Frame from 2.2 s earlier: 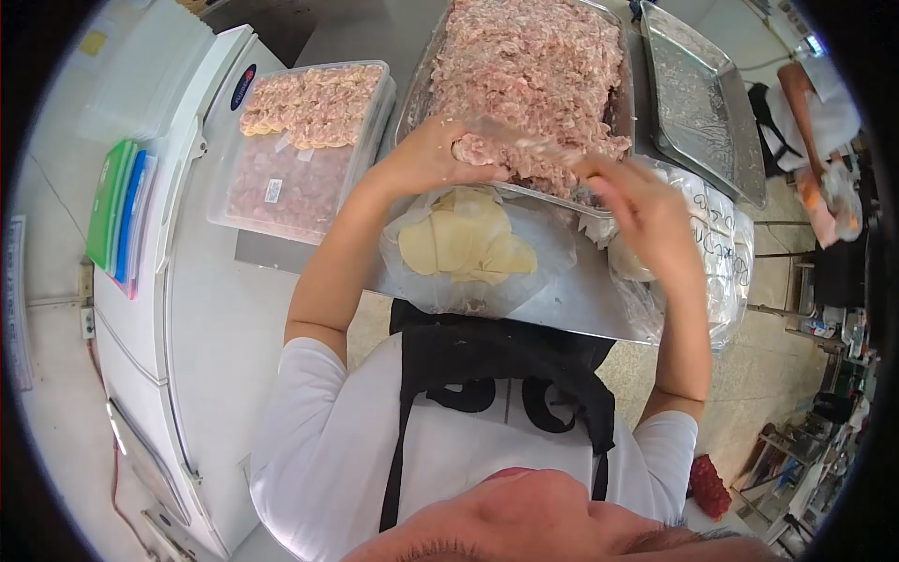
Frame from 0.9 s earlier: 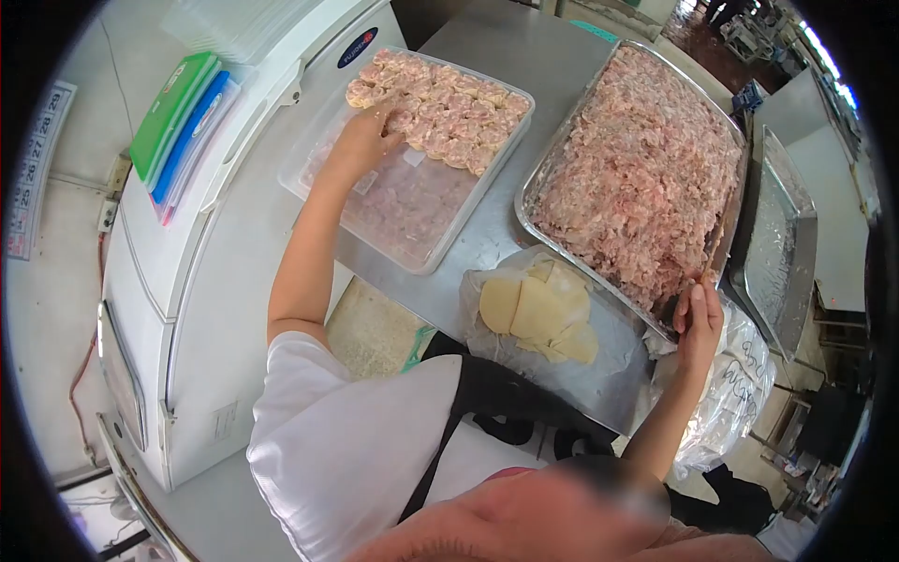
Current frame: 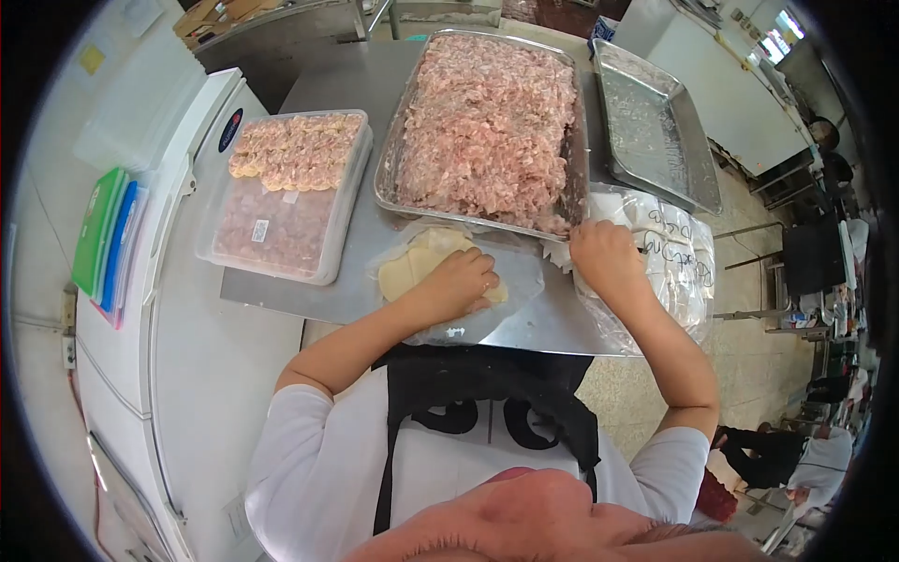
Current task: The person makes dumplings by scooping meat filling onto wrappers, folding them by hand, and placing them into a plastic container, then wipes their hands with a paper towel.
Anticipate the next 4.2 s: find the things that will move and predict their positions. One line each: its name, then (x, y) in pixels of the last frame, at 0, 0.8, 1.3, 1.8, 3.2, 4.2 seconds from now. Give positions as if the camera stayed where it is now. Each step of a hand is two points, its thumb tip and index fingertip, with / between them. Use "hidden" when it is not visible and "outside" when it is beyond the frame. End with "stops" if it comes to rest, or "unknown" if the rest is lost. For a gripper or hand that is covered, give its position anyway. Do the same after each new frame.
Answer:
wooden filling spatula: (565, 229) (548, 211) (485, 150) (473, 164) (516, 185) (489, 180)
dumpling wrapper / dumpling: (478, 281) (465, 230) (437, 135) (437, 148) (437, 167) (445, 176)
left hand: (487, 292)/(494, 280) (450, 214)/(467, 213) (382, 103)/(450, 92) (380, 108)/(437, 109) (471, 194)/(480, 159) (460, 198)/(455, 158)
right hand: (589, 233)/(595, 237) (574, 206)/(577, 221) (511, 177)/(509, 155) (520, 187)/(517, 165) (556, 209)/(553, 195) (531, 196)/(529, 178)

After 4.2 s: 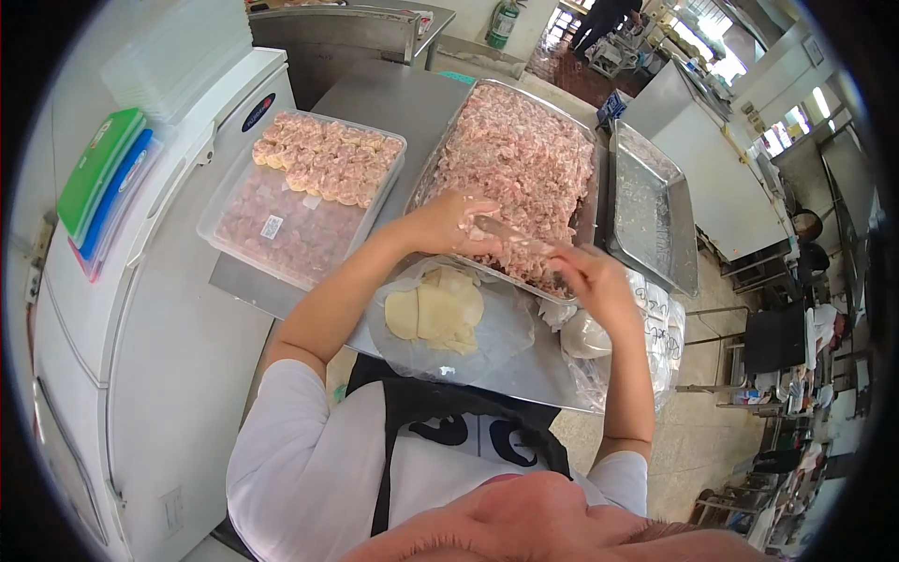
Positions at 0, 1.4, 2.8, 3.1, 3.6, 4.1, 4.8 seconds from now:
wooden filling spatula: (523, 240) (545, 241) (590, 258) (581, 263) (570, 292) (546, 270) (538, 281)
dumpling wrapper / dumpling: (482, 226) (318, 161) hidden hidden hidden hidden hidden
dumpling wrapper / dumpling: hidden hidden hidden (462, 299) (467, 299) (462, 286) (472, 282)
left hand: (492, 250)/(493, 212) (333, 180)/(318, 159) (348, 204)/(363, 172) (445, 323)/(458, 307) (475, 324)/(487, 295) (458, 287)/(456, 278) (472, 274)/(476, 263)
right hand: (557, 263)/(557, 246) (544, 255)/(532, 247) (625, 262)/(637, 261) (598, 252)/(599, 253) (588, 292)/(603, 299) (545, 273)/(560, 277) (555, 282)/(555, 288)

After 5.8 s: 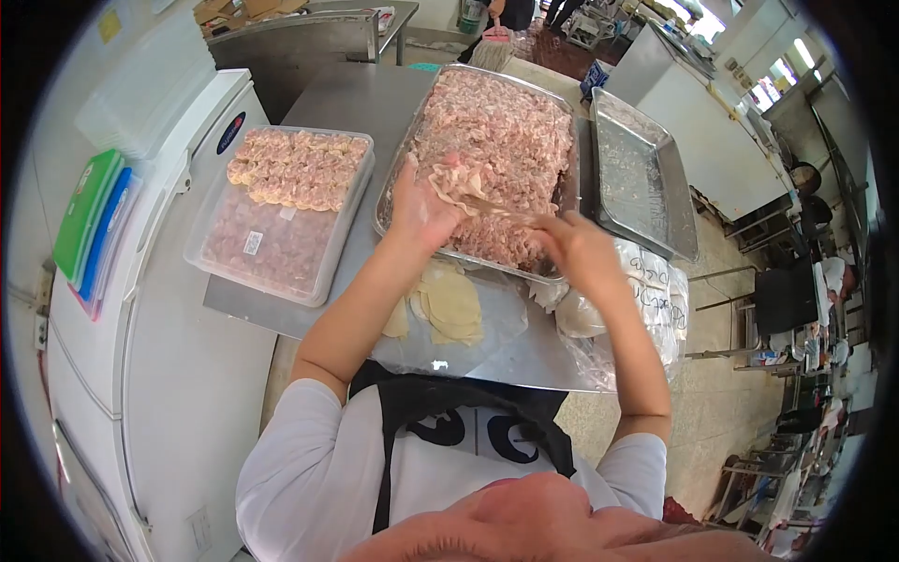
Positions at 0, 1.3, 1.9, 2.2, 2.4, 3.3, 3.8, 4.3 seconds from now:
wooden filling spatula: (503, 212) (504, 184) (490, 233) (495, 233) (552, 239) (499, 232) (527, 208) (526, 185)
dumpling wrapper / dumpling: (458, 183) (439, 172) (454, 222) (449, 214) (441, 218) (451, 204) (457, 203) (253, 180)
left hand: (413, 151)/(457, 151) (405, 140)/(438, 144) (467, 255)/(476, 222) (460, 229)/(459, 195) (464, 244)/(464, 207) (473, 226)/(479, 177) (478, 235)/(474, 208) (269, 191)/(256, 170)
right hand: (544, 231)/(544, 213) (537, 201)/(534, 188) (524, 243)/(520, 227) (530, 244)/(528, 228) (568, 249)/(564, 233) (528, 249)/(525, 243) (567, 244)/(564, 229) (540, 212)/(520, 217)

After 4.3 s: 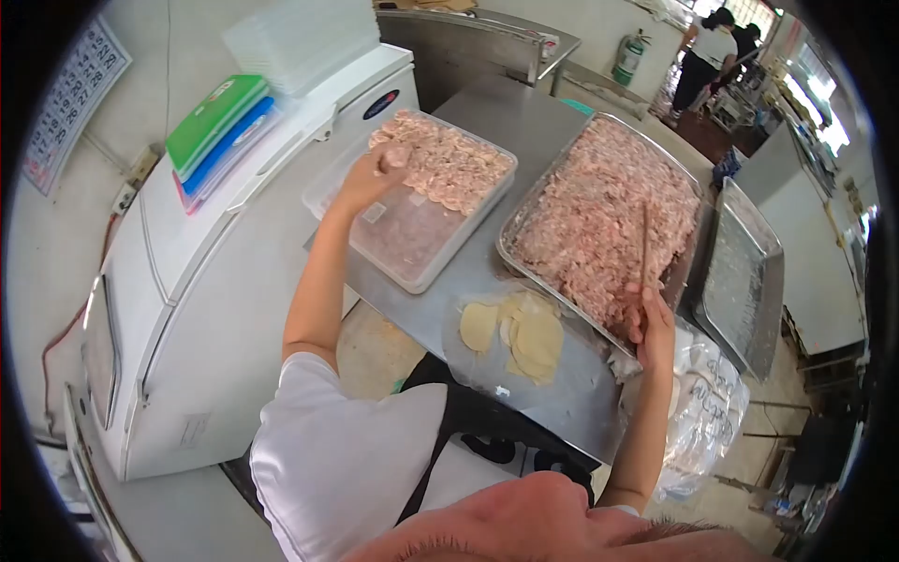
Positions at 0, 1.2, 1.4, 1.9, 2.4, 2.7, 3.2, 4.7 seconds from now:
wooden filling spatula: (645, 256) (582, 190) (566, 191) (544, 264) (535, 222) (577, 243) (566, 277) (642, 325)
dumpling wrapper / dumpling: (478, 326) (478, 326) (482, 324) (481, 324) (513, 306) (507, 307) (506, 299) (626, 302)
left hand: (409, 172)/(402, 149) (503, 325)/(516, 312) (479, 333)/(492, 318) (476, 336)/(487, 325) (515, 315)/(527, 308) (511, 324)/(528, 311) (508, 285)/(515, 291) (621, 327)/(637, 301)
right hand: (648, 285)/(629, 283) (597, 202)/(603, 204) (571, 200)/(573, 200) (567, 261)/(569, 261) (548, 230)/(554, 229) (595, 251)/(599, 253) (585, 287)/(591, 288) (656, 353)/(652, 337)

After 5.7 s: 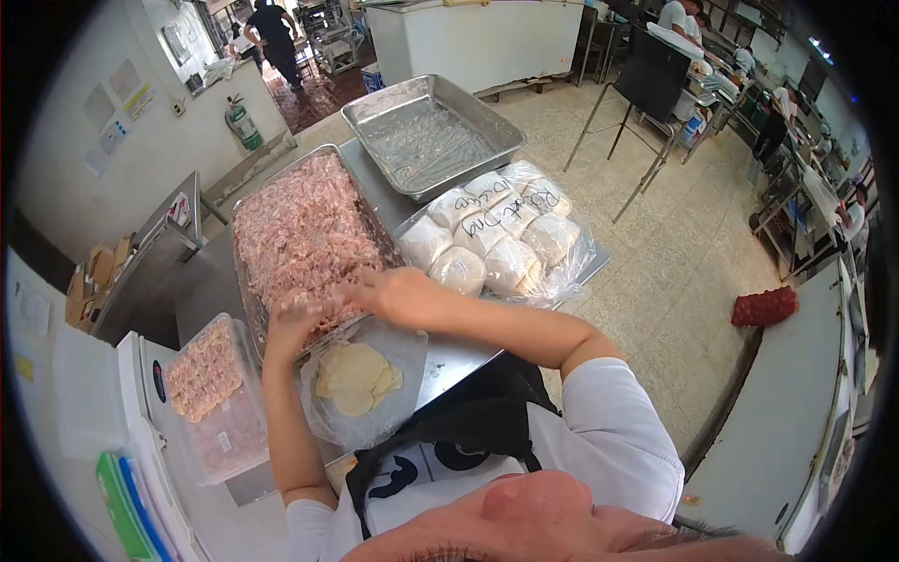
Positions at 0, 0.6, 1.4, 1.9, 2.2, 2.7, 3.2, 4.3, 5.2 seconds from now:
wooden filling spatula: (334, 295) (336, 291) (332, 295) (330, 297) (351, 264) (353, 257) (355, 251) (356, 242) (347, 238)
dumpling wrapper / dumpling: (295, 311) (295, 311) (292, 326) (270, 334) (215, 387) (234, 389) hidden hidden hidden
left hand: (322, 305)/(314, 298) (319, 315)/(309, 299) (317, 328)/(302, 308) (298, 343)/(281, 320) (226, 391)/(205, 377) (251, 396)/(225, 378) (177, 429)/(154, 421) (188, 416)/(161, 401) (208, 405)/(187, 386)
right hand: (363, 300)/(357, 290) (369, 289)/(364, 276) (350, 298)/(348, 283) (342, 294)/(336, 279) (346, 274)/(346, 280) unknown

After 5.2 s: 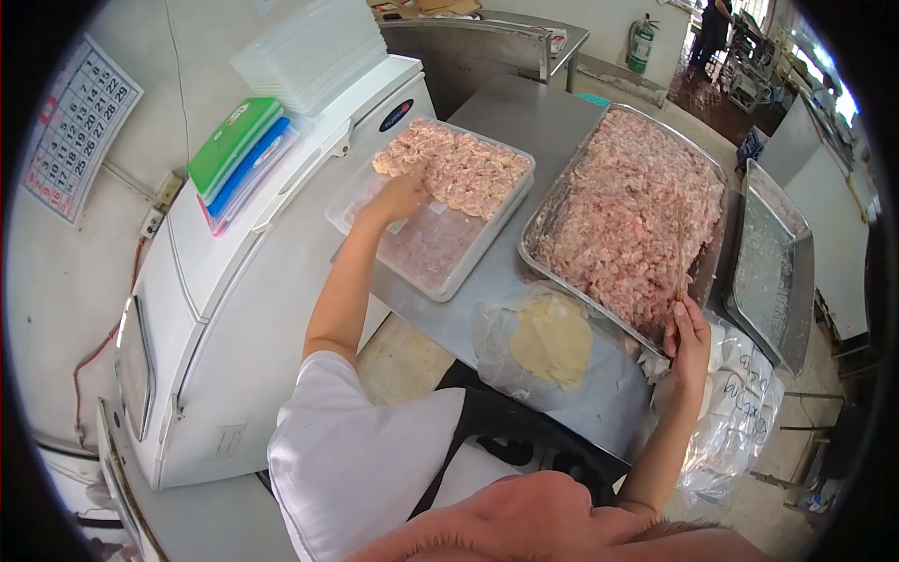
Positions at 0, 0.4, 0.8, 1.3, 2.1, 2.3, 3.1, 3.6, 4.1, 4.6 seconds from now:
wooden filling spatula: (681, 264) (632, 283) (642, 301) stops
white paper towel: (652, 365) (652, 365) (652, 365) (639, 375) (586, 339) (588, 337) (655, 379) (645, 362) (639, 366) (639, 386)
left hand: (427, 192)/(428, 156) (505, 258)/(513, 237) (550, 359)/(561, 342) (557, 338)/(572, 321) (582, 334)/(594, 294) (587, 338)/(595, 298) (639, 374)/(650, 346) (621, 338)/(625, 322) (615, 345)/(624, 332) (620, 374)/(628, 374)
right hand: (680, 299)/(670, 289) (666, 311)/(668, 293) (678, 380)/(691, 381) (662, 379)/(662, 378) (647, 362)/(641, 354) (592, 388)/(618, 368) (671, 385)/(674, 376) (669, 396)/(675, 379) (649, 382)/(645, 366) (660, 387)/(664, 369)

